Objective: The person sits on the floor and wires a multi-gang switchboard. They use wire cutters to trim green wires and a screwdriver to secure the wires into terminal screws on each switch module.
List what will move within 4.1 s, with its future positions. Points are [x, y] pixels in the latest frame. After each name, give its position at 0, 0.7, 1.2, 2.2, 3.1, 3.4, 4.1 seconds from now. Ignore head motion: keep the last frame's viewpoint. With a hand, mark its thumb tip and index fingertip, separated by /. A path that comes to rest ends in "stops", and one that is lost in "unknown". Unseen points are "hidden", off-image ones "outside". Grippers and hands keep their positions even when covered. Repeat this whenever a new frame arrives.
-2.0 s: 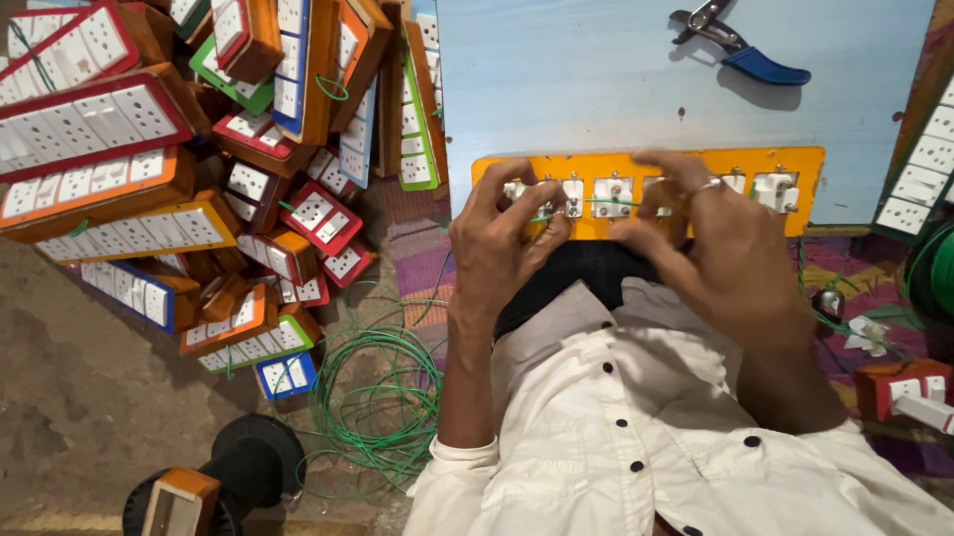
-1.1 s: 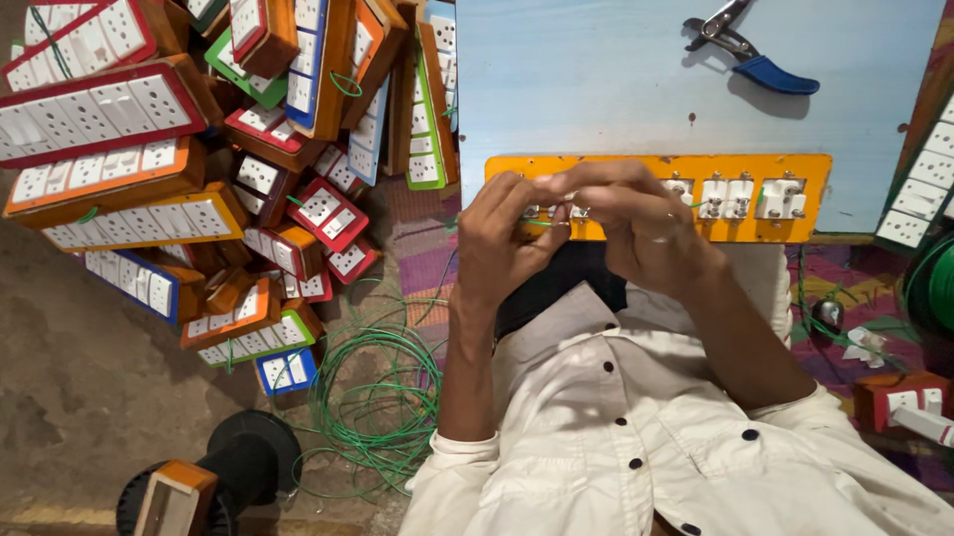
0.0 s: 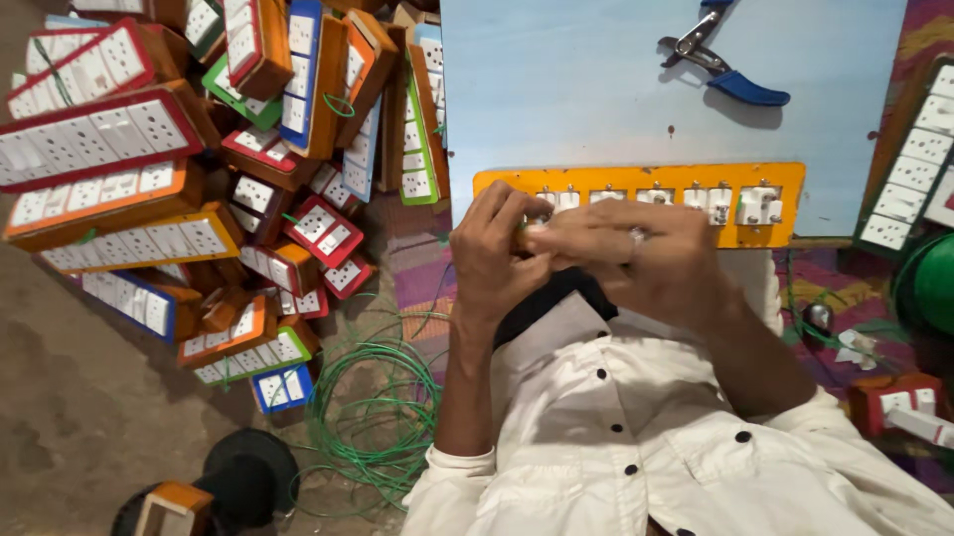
yellow switchboard panel: [639, 203] [640, 204] [645, 190] [644, 196] [641, 189] [639, 195] [591, 190]
amber-handled screwdriver: [528, 235] hidden hidden hidden hidden hidden [772, 195]
long green wire: [376, 408] [366, 418] [356, 416] [356, 418] [386, 403] [383, 402] [397, 392]
left hand: [570, 236]/[542, 208] [571, 222]/[558, 203] [572, 216]/[565, 186] [581, 222]/[562, 193] [578, 217]/[565, 192] [578, 216]/[564, 197] [564, 214]/[552, 211]
right hand: [557, 249]/[546, 224] [615, 239]/[583, 225] [598, 246]/[582, 207] [578, 236]/[566, 199] [606, 221]/[583, 189] [611, 217]/[583, 188] [836, 192]/[869, 160]

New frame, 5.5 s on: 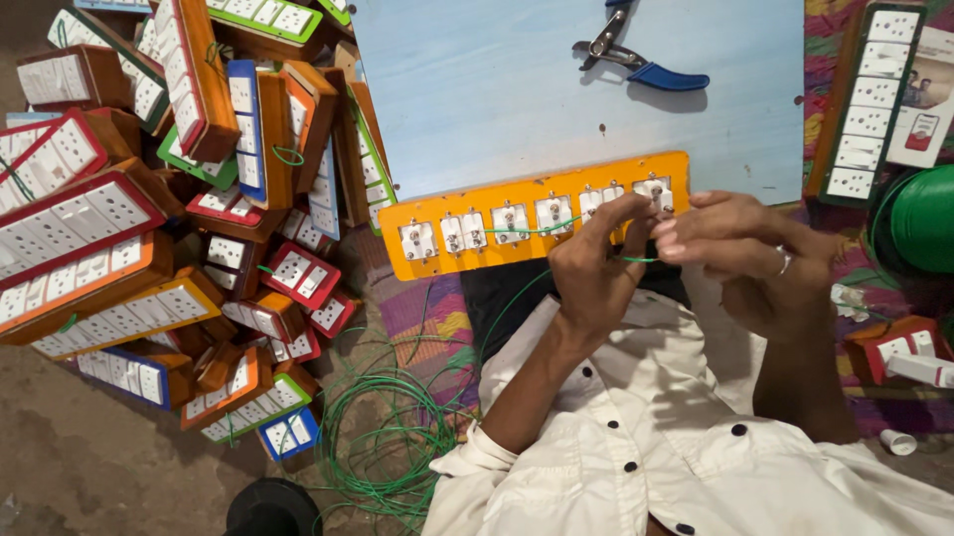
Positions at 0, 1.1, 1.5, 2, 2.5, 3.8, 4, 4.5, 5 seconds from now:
blue-handled wire cutters: [629, 52] [629, 52] [629, 52] [629, 52] [629, 52] [629, 52] [629, 52] [629, 52] [737, 57]
amber-handled screwdriver: [674, 220] [676, 221] [680, 227] [680, 220] [688, 222] [684, 224] [687, 228] [656, 101] [540, 167]
long green wire: [388, 438] [390, 434] [390, 438] [385, 435] [387, 435] [371, 450] stops
left hand: [649, 219]/[641, 197] [629, 254]/[634, 217] [623, 260]/[638, 220] [624, 252]/[638, 208] [640, 232]/[655, 197] [625, 243]/[654, 203] [623, 243]/[651, 202] [659, 224]/[651, 205] [657, 221]/[642, 190]
right hand: [704, 265]/[688, 247] [695, 246]/[702, 245] [698, 247]/[704, 245] [721, 222]/[709, 221] [713, 214]/[707, 214] [708, 232]/[706, 220] [711, 246]/[710, 221] [677, 130]/[712, 102] [732, 80]/[732, 63]

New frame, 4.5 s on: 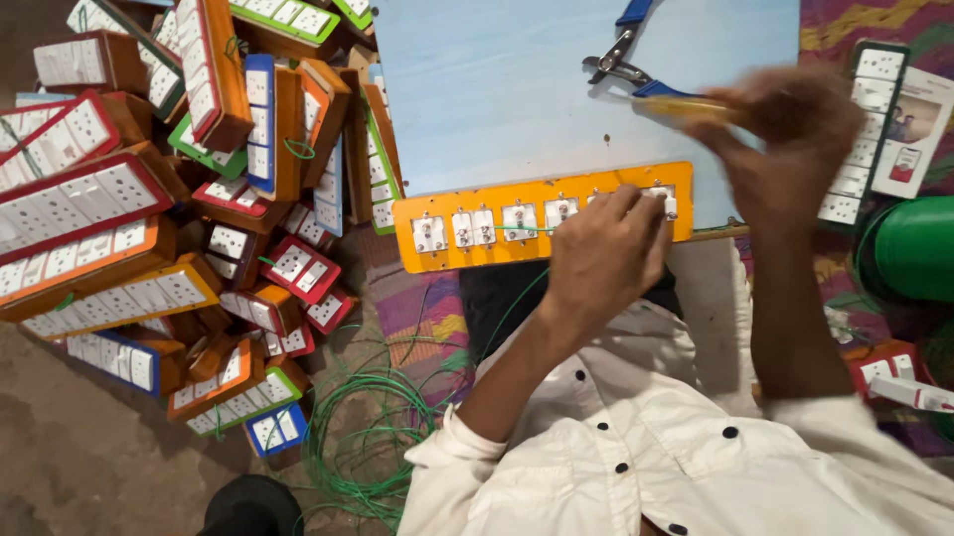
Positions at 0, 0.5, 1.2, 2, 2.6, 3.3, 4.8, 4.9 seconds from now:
blue-handled wire cutters: [630, 63] [747, 67] [642, 272] [713, 258] [725, 240] [631, 75] [576, 60] [576, 60]
amber-handled screwdriver: [668, 106] [550, 166] [550, 166] [550, 166] [550, 166] [550, 166] [677, 242] [679, 241]
long green wire: [373, 441] [377, 439] [389, 434] [390, 429] [385, 427] [386, 432] [389, 424] [391, 422]
left hand: [663, 227]/[656, 209] [662, 224]/[650, 192] [616, 254]/[609, 241] [630, 241]/[620, 240] [687, 241]/[670, 208] [645, 225]/[624, 211] [616, 224]/[618, 210] [618, 224]/[620, 204]
right hand: [685, 136]/[720, 110] [739, 91]/[739, 74] [623, 285]/[629, 280] [685, 252]/[714, 223] [707, 242]/[721, 210] [618, 129]/[628, 66] [653, 223]/[654, 214] [651, 219]/[652, 211]

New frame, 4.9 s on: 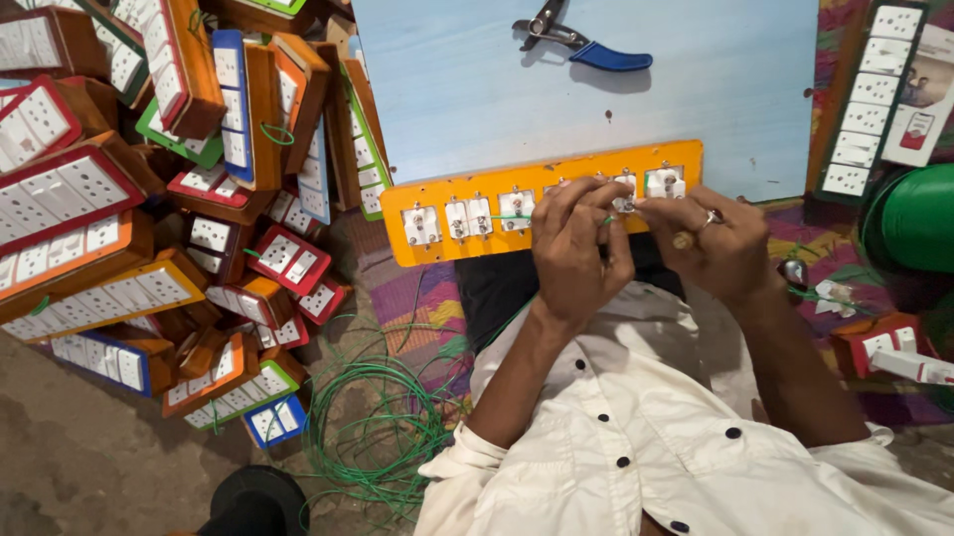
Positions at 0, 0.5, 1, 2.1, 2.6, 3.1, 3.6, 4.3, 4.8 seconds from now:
amber-handled screwdriver: [675, 235] [706, 200] [670, 213] [657, 222] [688, 223] [672, 222] [659, 225] [656, 226] [621, 223]
long green wire: [379, 429] [375, 431] [370, 434] [367, 435] [368, 435] [366, 436] [365, 435] [368, 436] [358, 439]
left hand: [612, 217]/[614, 197] [610, 218]/[609, 208] [634, 215]/[603, 227] [621, 227]/[612, 221] [641, 227]/[606, 233] [629, 219]/[608, 220] [629, 218]/[610, 217] [627, 224]/[591, 235] [603, 219]/[578, 226]
right hand: [647, 210]/[647, 202] [640, 218]/[670, 185] [696, 234]/[717, 205] [694, 235]/[686, 224] [742, 229]/[745, 235] [704, 210]/[708, 218] [687, 232]/[682, 224] [665, 238]/[685, 211] [646, 226]/[644, 216]

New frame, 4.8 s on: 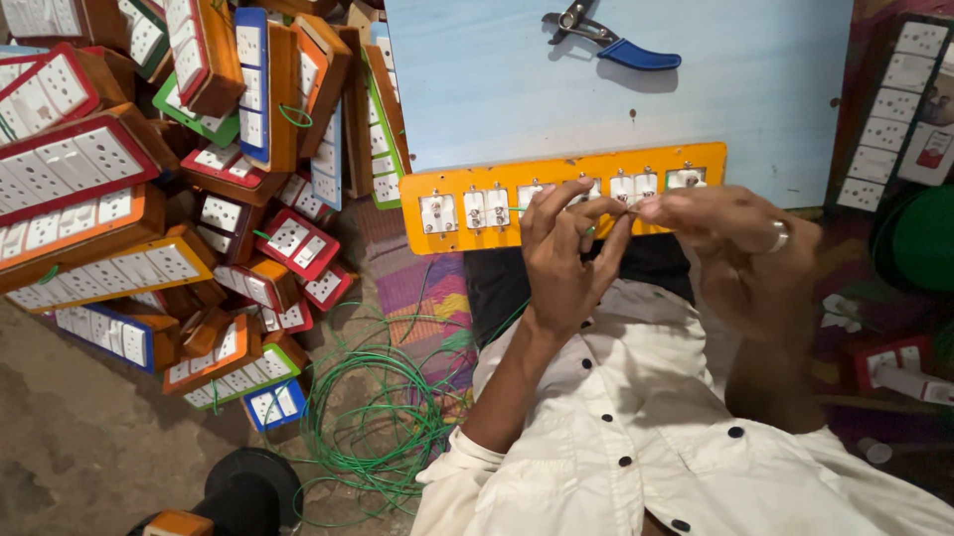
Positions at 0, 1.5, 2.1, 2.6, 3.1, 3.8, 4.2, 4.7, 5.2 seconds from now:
blue-handled wire cutters: [599, 36] [599, 36] [599, 36] [599, 36] [622, 29] [651, 20] [645, 281] [603, 275] [630, 284]
amber-handled screwdriver: [653, 214] [653, 218] [660, 220] [657, 221] [664, 229] [573, 148] stops
left hand: [627, 214]/[603, 219] [615, 230]/[614, 196] [632, 223]/[611, 202] [630, 223]/[606, 206] [635, 224]/[601, 197] [602, 248]/[584, 235] [541, 244]/[527, 233] [563, 253]/[554, 243] [598, 267]/[546, 304]
right hand: [677, 219]/[675, 209] [673, 222]/[670, 213] [654, 254]/[676, 231] [647, 242]/[657, 226] [716, 264]/[713, 218] [651, 41]/outside [661, 288]/[630, 278] [586, 295]/[597, 268] [616, 300]/[616, 274]

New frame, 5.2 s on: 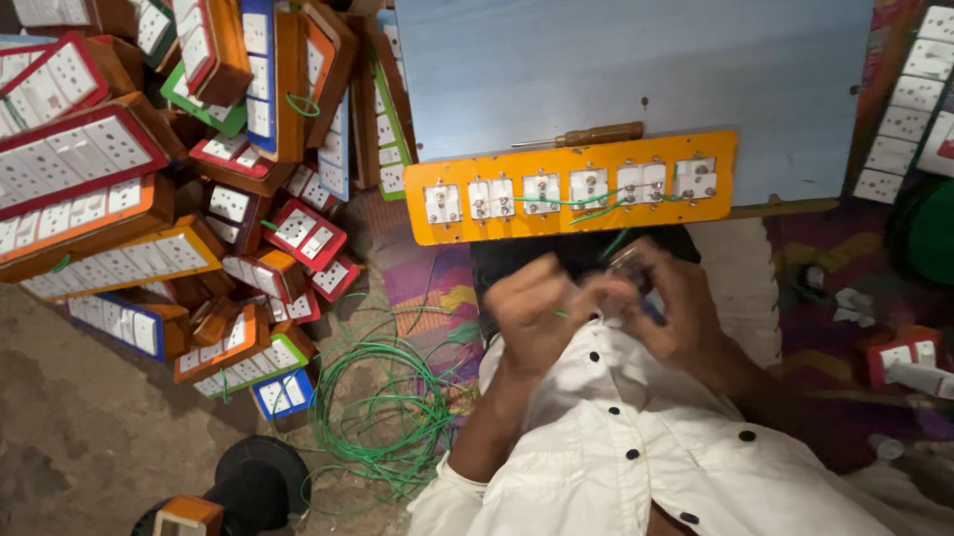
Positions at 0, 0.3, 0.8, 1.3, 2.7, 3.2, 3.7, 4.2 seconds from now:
blue-handled wire cutters: [638, 280] [678, 262] [695, 240] [758, 220] [676, 95] stops
amber-handled screwdriver: [583, 137] [583, 137] [583, 137] [583, 137] hidden hidden [650, 252] [635, 238]
left hand: [605, 262]/[551, 300] [594, 232]/[568, 259] [634, 218]/[612, 216] [694, 247]/[622, 224] [586, 214]/[570, 206] [596, 206]/[569, 209] [573, 197]/[555, 214] [563, 201]/[548, 220]
right hand: [623, 296]/[623, 270] [652, 267]/[679, 228] [686, 268]/[710, 205] [708, 241]/[718, 218] [614, 228]/[606, 230] [712, 226]/[714, 204] [613, 220]/[618, 211] [599, 220]/[607, 207]

